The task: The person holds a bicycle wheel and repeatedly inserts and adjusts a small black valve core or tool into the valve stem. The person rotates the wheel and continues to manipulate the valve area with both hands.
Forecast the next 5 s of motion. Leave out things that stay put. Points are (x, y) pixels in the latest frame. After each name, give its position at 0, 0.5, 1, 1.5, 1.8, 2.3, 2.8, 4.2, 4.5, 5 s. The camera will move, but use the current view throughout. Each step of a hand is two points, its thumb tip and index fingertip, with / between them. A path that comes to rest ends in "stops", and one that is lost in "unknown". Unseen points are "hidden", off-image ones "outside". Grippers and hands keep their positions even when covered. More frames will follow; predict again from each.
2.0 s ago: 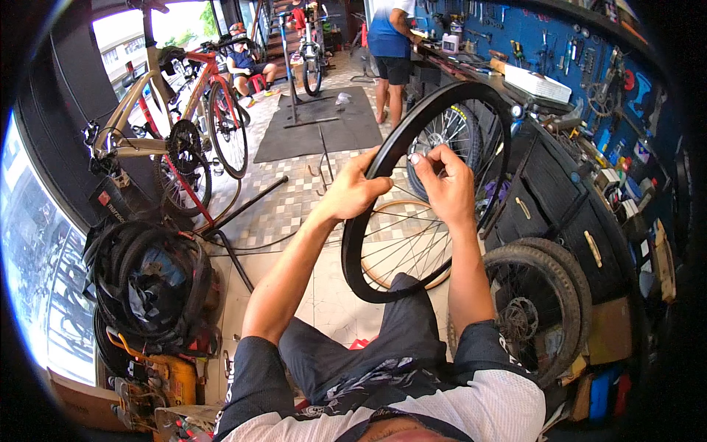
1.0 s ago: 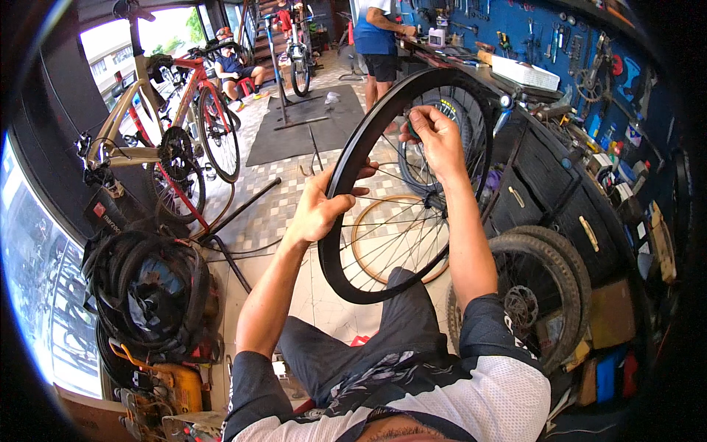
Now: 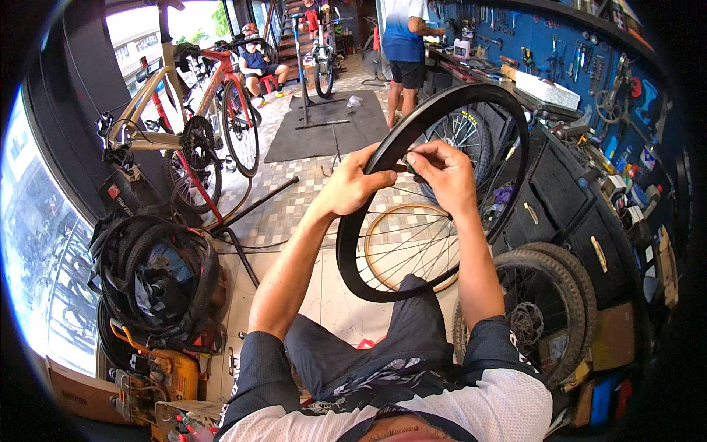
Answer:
right hand: (411, 156)/(410, 154) (404, 165)/(408, 152) (393, 166)/(397, 151) (399, 164)/(404, 149) (413, 155)/(410, 149) (410, 155)/(415, 148) (420, 153)/(418, 157) (418, 165)/(426, 158) (415, 161)/(422, 155) (425, 149)/(424, 159)

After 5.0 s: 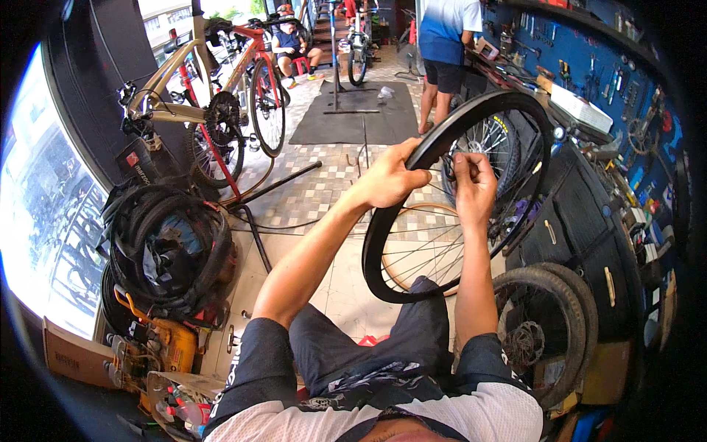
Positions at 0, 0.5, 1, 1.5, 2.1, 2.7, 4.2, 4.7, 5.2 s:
small dark green spoke wrench: (451, 169) (452, 170) (449, 163) (462, 167) (493, 157) (476, 141) (451, 163) stops
left hand: (426, 175)/(435, 156) (430, 178)/(436, 158) (429, 177)/(435, 164) (429, 178)/(433, 158) (417, 179)/(433, 157) (410, 190)/(426, 165) (435, 170)/(435, 157) (427, 170)/(434, 161) (425, 173)/(428, 161)
right hand: (459, 154)/(456, 163) (443, 169)/(451, 163) (452, 165)/(457, 158) (446, 156)/(457, 160) (497, 144)/(492, 145) (480, 126)/(474, 125) (444, 166)/(454, 153) (436, 165)/(451, 151) (452, 153)/(453, 158)

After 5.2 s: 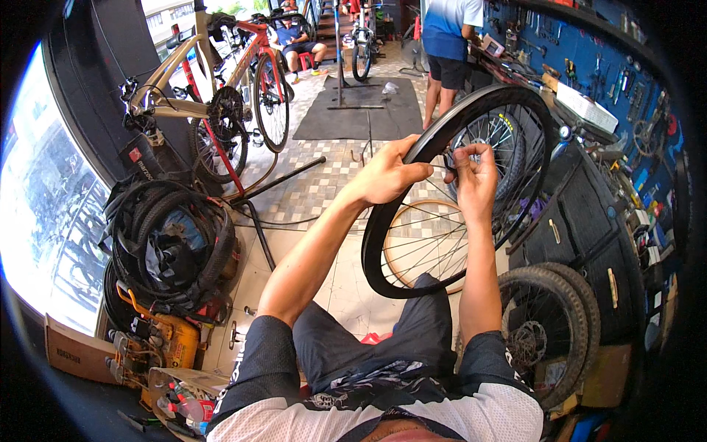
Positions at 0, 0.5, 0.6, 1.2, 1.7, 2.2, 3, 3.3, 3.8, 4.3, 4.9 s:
right hand: (458, 150)/(459, 155) (434, 158)/(442, 156) (438, 163)/(445, 155) (436, 162)/(447, 156) (442, 161)/(455, 148) (431, 167)/(445, 152) (452, 154)/(449, 156) (432, 166)/(445, 150) (445, 162)/(454, 147) (450, 158)/(455, 154) (463, 146)/(458, 151)

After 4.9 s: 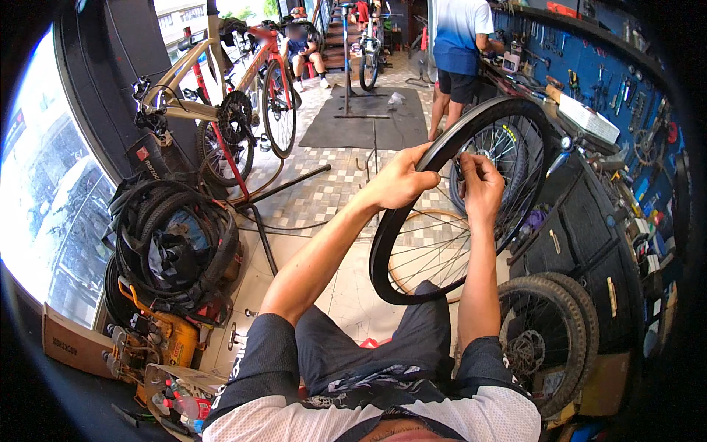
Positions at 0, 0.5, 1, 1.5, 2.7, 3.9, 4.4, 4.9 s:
small dark green spoke wrench: (458, 168) (455, 166) (466, 166) (488, 148) (451, 157) (436, 165) stops
left hand: (434, 178)/(440, 164) (437, 176)/(444, 164) (434, 178)/(438, 159) (417, 181)/(434, 159) (429, 165)/(439, 141) (418, 164)/(426, 154) stops
right hand: (464, 154)/(459, 160) (461, 164)/(460, 156) (453, 154)/(463, 166) (491, 137)/(488, 137) (453, 154)/(445, 149) (442, 155)/(447, 147) (447, 154)/(449, 152) (440, 154)/(441, 147)

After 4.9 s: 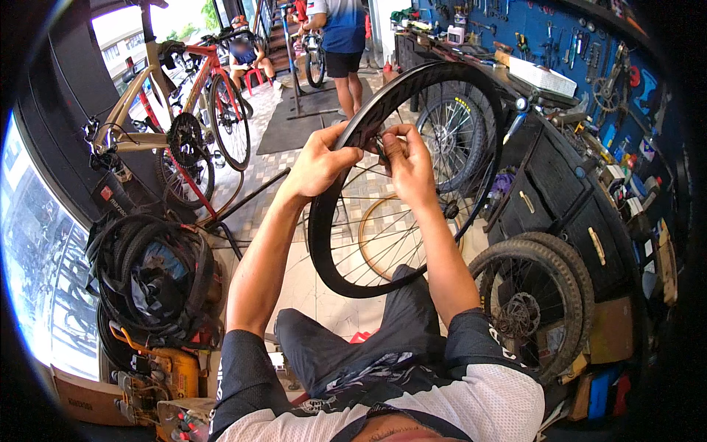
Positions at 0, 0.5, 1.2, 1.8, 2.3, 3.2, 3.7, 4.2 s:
black bicycle wheel without tire: (405, 180) (405, 180) (402, 179) (404, 180) (406, 180) (401, 180) (395, 195) (410, 186)
small dark green spoke wrench: (381, 148) (384, 149) (380, 144) (386, 152) (386, 148) (386, 146) (427, 140) hidden
left hand: (358, 153)/(366, 144) (361, 156)/(368, 142) (357, 156)/(363, 147) (357, 156)/(367, 145) (362, 155)/(369, 147) (364, 151)/(372, 144) (282, 300)/(283, 311) (237, 280)/(260, 272)
right hand: (381, 139)/(383, 131) (381, 146)/(391, 133) (379, 149)/(383, 134) (364, 156)/(383, 150) (394, 138)/(396, 140) (367, 149)/(385, 130) (409, 144)/(421, 124) (432, 124)/(444, 113)

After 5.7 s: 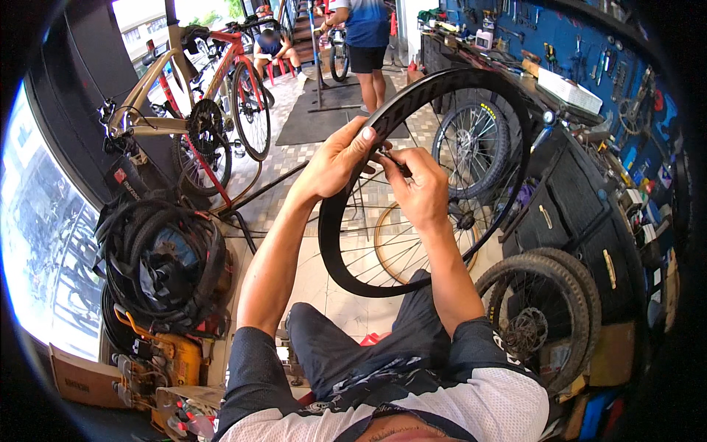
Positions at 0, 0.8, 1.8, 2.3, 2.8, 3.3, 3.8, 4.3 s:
black bicycle wheel without tire: (425, 183) (429, 175) (432, 176) (435, 176) (432, 177) (433, 177) (441, 179) (433, 178)
small dark green spoke wrench: (392, 160) (400, 155) (400, 151) (404, 148) (406, 151) (408, 146) (421, 154) (444, 124)
left hand: (372, 129)/(384, 137) (382, 123)/(390, 135) (389, 122)/(392, 139) (393, 121)/(397, 137) (392, 122)/(396, 138) (393, 123)/(393, 139) (401, 146)/(393, 142) (389, 149)/(379, 147)
right hand: (386, 160)/(391, 155) (394, 162)/(407, 144) (409, 145)/(412, 142) (405, 151)/(417, 144) (399, 156)/(415, 140) (404, 151)/(410, 141) (414, 159)/(424, 152) (450, 132)/(455, 122)

